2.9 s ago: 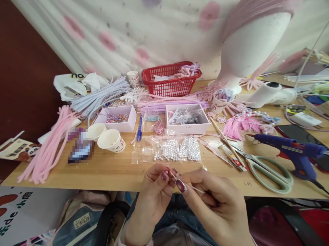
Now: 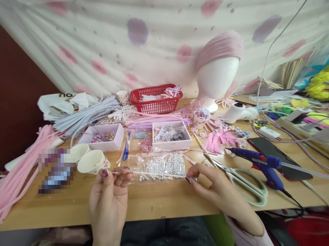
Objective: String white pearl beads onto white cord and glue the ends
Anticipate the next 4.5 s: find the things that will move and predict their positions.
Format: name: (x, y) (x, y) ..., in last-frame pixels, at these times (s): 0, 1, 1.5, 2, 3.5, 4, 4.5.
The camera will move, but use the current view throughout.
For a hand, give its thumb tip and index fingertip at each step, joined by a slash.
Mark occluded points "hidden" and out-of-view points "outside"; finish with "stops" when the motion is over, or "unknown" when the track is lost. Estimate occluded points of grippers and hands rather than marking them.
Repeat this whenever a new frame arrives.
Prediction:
white cord strung with beads: (154, 175) (163, 191) (163, 192) (180, 181) (186, 190) stops
left hand: (113, 169)/(116, 172) (156, 190)/(161, 190) (155, 188)/(162, 193) (132, 178)/(140, 203) (143, 143)/(148, 141) (148, 143)/(147, 138) (141, 141)/(143, 142)
right hand: (191, 179)/(189, 181) (169, 199)/(163, 186) (162, 195)/(153, 192) (183, 176)/(180, 176) stops

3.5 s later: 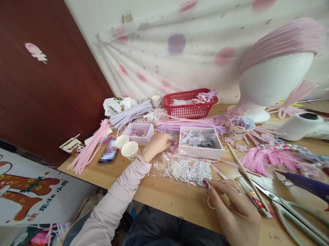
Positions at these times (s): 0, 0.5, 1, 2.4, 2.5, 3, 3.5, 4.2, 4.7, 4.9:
white cord strung with beads: (210, 200) (208, 201) (209, 200) (186, 182) (186, 182) (187, 186) (188, 185) (189, 190) (183, 196) (185, 198)
small pink bead: hidden hidden hidden (180, 174) (181, 175) (183, 180) (186, 180) hidden hidden hidden
left hand: (170, 144)/(174, 143) (175, 145)/(173, 140) (168, 142)/(170, 143) (183, 173)/(181, 173) (183, 174)/(182, 174) (183, 177)/(182, 181) (183, 177)/(183, 181) (185, 181)/(185, 188) (180, 195)/(183, 209) (181, 196)/(184, 210)
right hand: (208, 187)/(205, 185) (207, 186)/(203, 183) (209, 186)/(205, 184) (187, 184)/(185, 185) (188, 185)/(185, 184) (189, 185)/(185, 186) (190, 187)/(184, 184) (194, 195)/(186, 190) (189, 199)/(183, 199) (192, 200)/(184, 203)

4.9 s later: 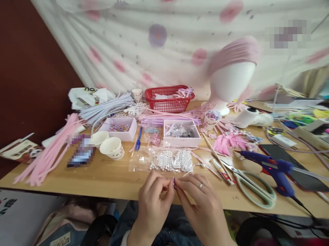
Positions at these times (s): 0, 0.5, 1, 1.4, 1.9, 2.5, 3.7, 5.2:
white cord strung with beads: (174, 182) (165, 171) (177, 166) (175, 171) (179, 190) (164, 179) (168, 182) (166, 178)
white pearl bead: hidden hidden hidden hidden hidden hidden (153, 158) (161, 175)
left hand: (170, 181)/(173, 193) (136, 163)/(144, 170) (140, 161)/(146, 167) (159, 169)/(163, 174) (169, 188)/(177, 189) (145, 160)/(148, 157) (153, 157)/(157, 158) (163, 175)/(155, 160)
right hand: (180, 183)/(173, 187) (189, 174)/(187, 175) (199, 165)/(199, 165) (191, 174)/(187, 166) (177, 192)/(171, 193) (169, 182)/(163, 183) (169, 182)/(162, 185) (167, 181)/(164, 181)

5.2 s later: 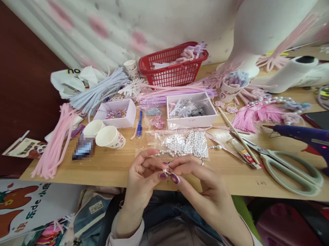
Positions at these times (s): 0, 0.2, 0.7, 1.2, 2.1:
white cord strung with beads: (172, 174) (173, 176) (177, 175) (179, 172) (168, 164)
left hand: (168, 171)/(157, 152) (170, 175)/(160, 151) (173, 174)/(160, 147) (174, 170)/(169, 153) (139, 159)/(134, 158)
right hand: (174, 177)/(169, 179) (176, 179)/(171, 181) (179, 177)/(173, 178) (179, 172)/(171, 174) (190, 164)/(190, 167)

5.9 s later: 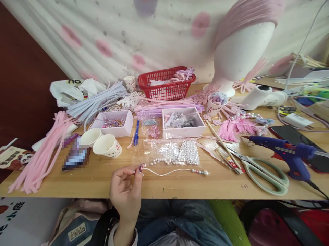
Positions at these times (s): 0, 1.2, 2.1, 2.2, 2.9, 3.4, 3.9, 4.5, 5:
white cord strung with beads: (177, 171) (178, 171) (184, 174) (185, 173) (184, 173) (178, 176) (180, 175) (174, 181) (191, 172)
left hand: (141, 167)/(132, 174) (139, 168)/(130, 174) (156, 179)/(149, 183) (154, 179)/(149, 183) (146, 181)/(148, 181) (138, 176)/(133, 176) (142, 176)/(136, 177) (152, 186)/(149, 195) (157, 185)/(155, 196)

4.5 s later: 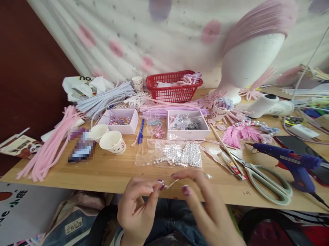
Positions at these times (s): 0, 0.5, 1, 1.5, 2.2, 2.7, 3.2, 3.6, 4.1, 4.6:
white cord strung with beads: (177, 180) (194, 173) (194, 174) (190, 178) (199, 176) (203, 178) (202, 177) stops
left hand: (156, 184)/(153, 192) (160, 184)/(159, 193) (164, 179)/(164, 189) (148, 170)/(151, 168) (132, 157)/(137, 154) (152, 127)/(155, 126) unknown
right hand: (189, 187)/(181, 185) (169, 189)/(162, 191) (176, 182)/(171, 186) (194, 175)/(191, 173) (216, 163)/(216, 159) (228, 167)/(226, 163) (217, 166)/(214, 163) (208, 164)/(207, 161) (205, 163)/(204, 161) (202, 162)/(201, 161)

